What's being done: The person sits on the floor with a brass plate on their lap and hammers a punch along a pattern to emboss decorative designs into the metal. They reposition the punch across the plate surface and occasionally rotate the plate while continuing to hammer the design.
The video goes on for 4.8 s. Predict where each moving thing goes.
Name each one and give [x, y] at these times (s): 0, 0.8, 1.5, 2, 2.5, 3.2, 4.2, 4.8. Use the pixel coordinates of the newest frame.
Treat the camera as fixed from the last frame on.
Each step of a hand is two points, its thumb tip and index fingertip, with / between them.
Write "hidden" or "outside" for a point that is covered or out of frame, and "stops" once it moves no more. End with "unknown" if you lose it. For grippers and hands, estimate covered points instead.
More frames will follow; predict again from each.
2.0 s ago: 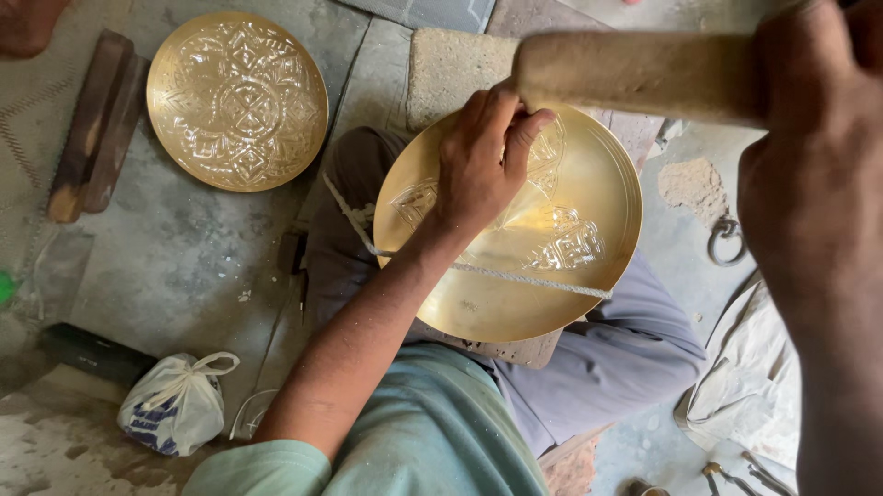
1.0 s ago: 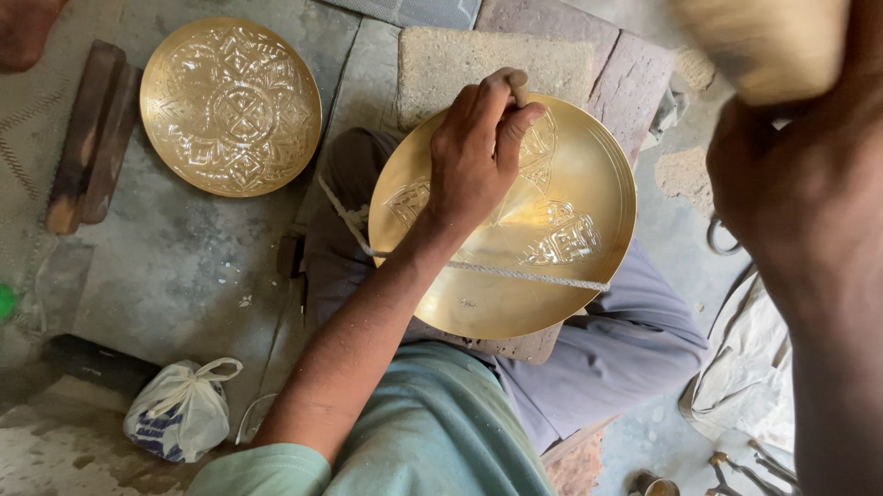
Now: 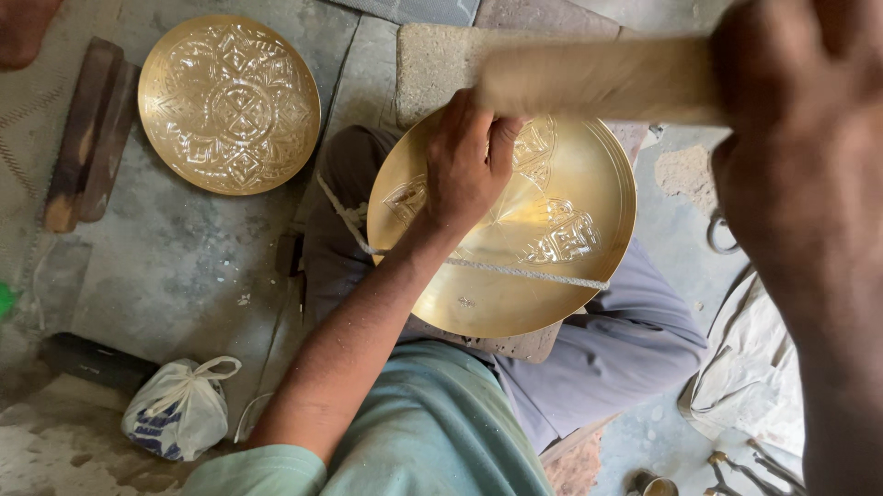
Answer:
wooden mallet stick: [648, 80] [643, 68] [636, 48] [640, 52] [640, 56] [760, 50] [812, 15] [718, 22]
small metal punch: [495, 116] [508, 95] [503, 85] [504, 85] [502, 94] [513, 83] [524, 73] [530, 77]
left hand: [530, 108]/[512, 92] [533, 108]/[514, 89] [528, 96]/[508, 73] [529, 101]/[510, 82] [535, 94]/[511, 86] [537, 93]/[519, 74] [547, 90]/[528, 67] [557, 83]/[536, 58]
right hand: [759, 119]/[737, 44] [754, 120]/[733, 55] [755, 106]/[718, 34] [751, 94]/[720, 34] [768, 87]/[734, 29] [775, 112]/[757, 47] [829, 67]/outside [871, 59]/outside

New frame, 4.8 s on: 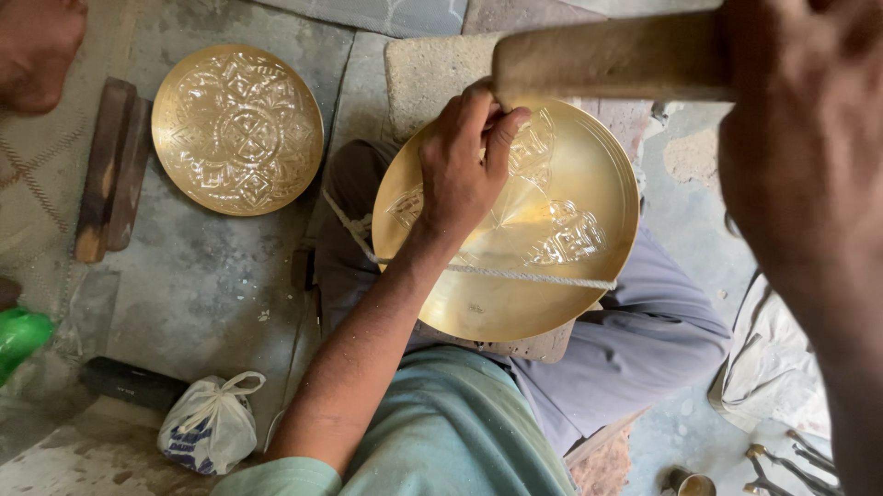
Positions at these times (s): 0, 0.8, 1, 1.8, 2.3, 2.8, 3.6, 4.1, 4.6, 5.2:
wooden mallet stick: [648, 58] outside [647, 7] outside outside [768, 379] [769, 408] outside outside outside
small metal punch: [498, 106] [491, 72] [494, 79] [499, 46] [500, 30] [209, 168] [737, 149] [739, 136] [743, 110] [757, 96]
left hand: [523, 110]/[502, 88] [521, 93]/[498, 69] [518, 90]/[494, 66] [527, 66]/[501, 39] [533, 45]/[507, 30] [254, 174]/[216, 142] [717, 181]/[772, 137] [697, 160]/[766, 115] [697, 131]/[757, 94] [706, 121]/[772, 77]
right hand: [783, 85]/[744, 8] [784, 44]/outside [798, 40]/outside [858, 9]/outside outside [719, 386]/[746, 387] [728, 414]/[757, 409] outside [880, 271]/outside outside

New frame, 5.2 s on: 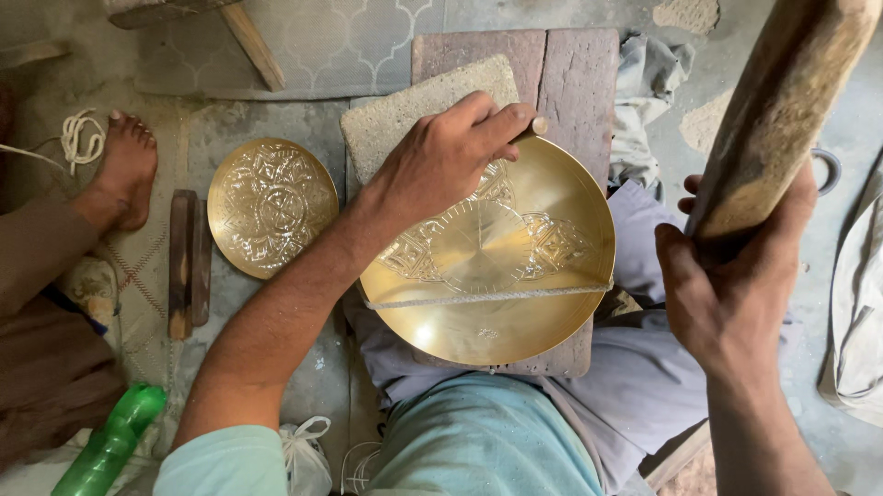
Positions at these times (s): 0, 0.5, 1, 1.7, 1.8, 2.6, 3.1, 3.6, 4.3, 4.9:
wooden mallet stick: [770, 138] [737, 140] [668, 131] [763, 123] [735, 123] [739, 134] [646, 157] [736, 130] [655, 136] [756, 142]
small metal punch: [531, 130] [524, 117] [516, 113] [519, 112] [520, 113] [517, 116] [515, 109] [516, 110] [519, 118] [522, 124]
left hand: [509, 153]/[528, 118] [493, 133]/[523, 101] [499, 136]/[512, 101] [502, 130]/[515, 100] [501, 131]/[516, 100] [493, 129]/[512, 104] [498, 132]/[510, 106] [498, 132]/[510, 99] [499, 135]/[516, 105] [502, 138]/[518, 112]
right hand: [674, 228]/[774, 133] [677, 223]/[742, 136] [687, 201]/[718, 142] [684, 203]/[752, 136] [688, 202]/[729, 123] [691, 210]/[744, 119] [687, 205]/[709, 133] [689, 196]/[726, 107] [700, 196]/[712, 127] [688, 191]/[741, 142]

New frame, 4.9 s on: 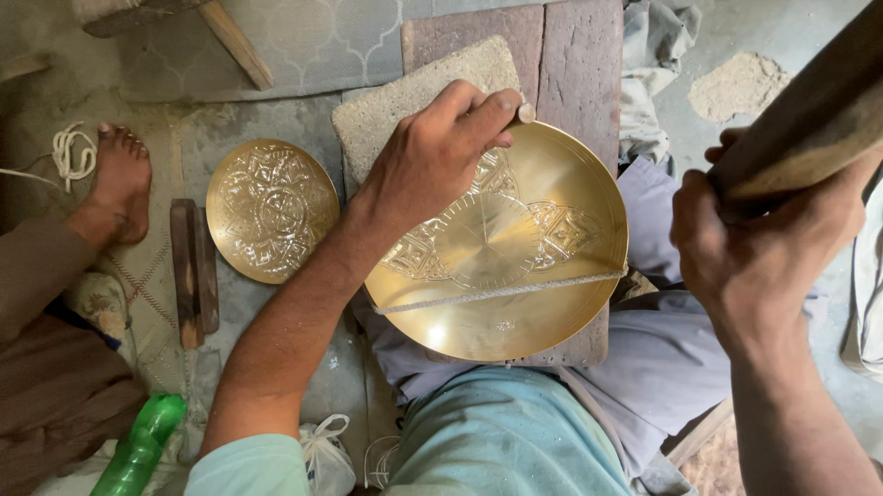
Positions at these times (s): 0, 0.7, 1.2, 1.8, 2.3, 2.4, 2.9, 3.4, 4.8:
wooden mallet stick: [807, 124] [695, 155] [661, 115] [620, 103] [765, 61] [597, 86] [575, 40] [544, 34] [512, 54]
small metal punch: [520, 116] [482, 126] [485, 127] [458, 120] [448, 115] [445, 113] [429, 103] [406, 97] [380, 124]
left hand: [498, 132]/[515, 103] [499, 145]/[492, 106] [491, 143]/[486, 111] [465, 135]/[462, 101] [459, 130]/[441, 96] [454, 131]/[439, 97] [442, 119]/[424, 90] [427, 114]/[402, 85] [408, 108]/[384, 91]
right hand: [721, 185]/[788, 124] [740, 218]/[759, 149] [733, 155]/[749, 112] [707, 124]/[698, 81] [701, 116]/[720, 39] [719, 117]/[705, 55] [689, 82]/[657, 33] [671, 78]/[626, 14] [679, 78]/[607, 2]

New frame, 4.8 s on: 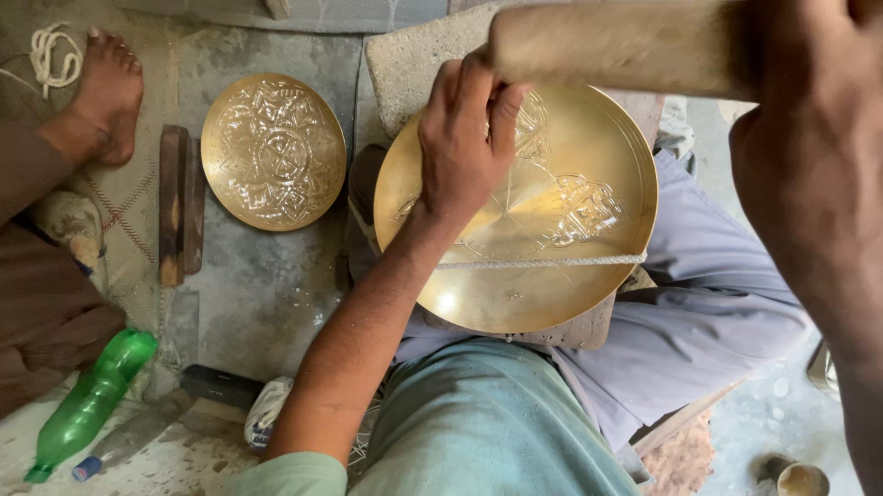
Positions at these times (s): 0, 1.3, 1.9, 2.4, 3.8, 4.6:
wooden mallet stick: [655, 48] [618, 42] [599, 58] [579, 47] [686, 69] [737, 124]
small metal punch: [493, 94] [490, 86] [455, 94] [466, 107] [495, 89] [593, 90]
left hand: [525, 82]/[504, 63] [519, 84]/[504, 86] [489, 96]/[468, 80] [492, 96]/[473, 86] [524, 87]/[506, 49] [555, 93]/[589, 76]
right hand: [814, 98]/[780, 17] [757, 112]/[748, 22] [744, 116]/[740, 22] [744, 112]/[725, 40] [813, 154]/[798, 94] [788, 181]/[802, 130]

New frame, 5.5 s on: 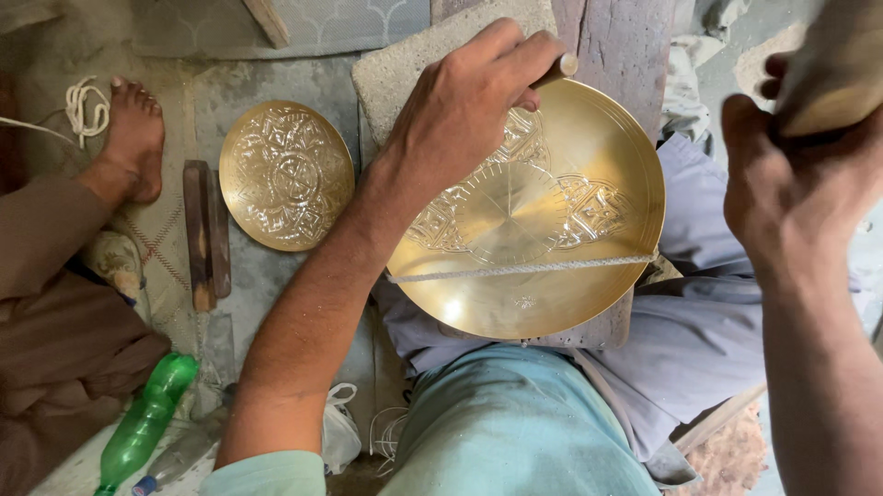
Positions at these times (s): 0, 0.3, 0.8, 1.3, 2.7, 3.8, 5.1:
wooden mallet stick: [835, 69] [839, 68] [746, 80] [812, 65] [800, 350] outside [592, 495]
small metal punch: [556, 69] [560, 61] [528, 74] [547, 61] [256, 289] [373, 422] [326, 307]
white rope: [521, 269] [521, 269] [521, 269] [521, 269] [521, 269] [521, 269] [517, 167]
left hand: [518, 81]/[552, 57] [516, 78]/[550, 57] [526, 93]/[537, 57] [511, 83]/[545, 48] [279, 273]/[267, 281] [388, 421]/[377, 406] [355, 298]/[341, 274]
right hand: [764, 123]/[795, 75] [771, 128]/[796, 81] [780, 155]/[794, 103] [765, 145]/[785, 97] [740, 343]/[774, 344] [738, 453]/[780, 449] [687, 268]/[707, 227]

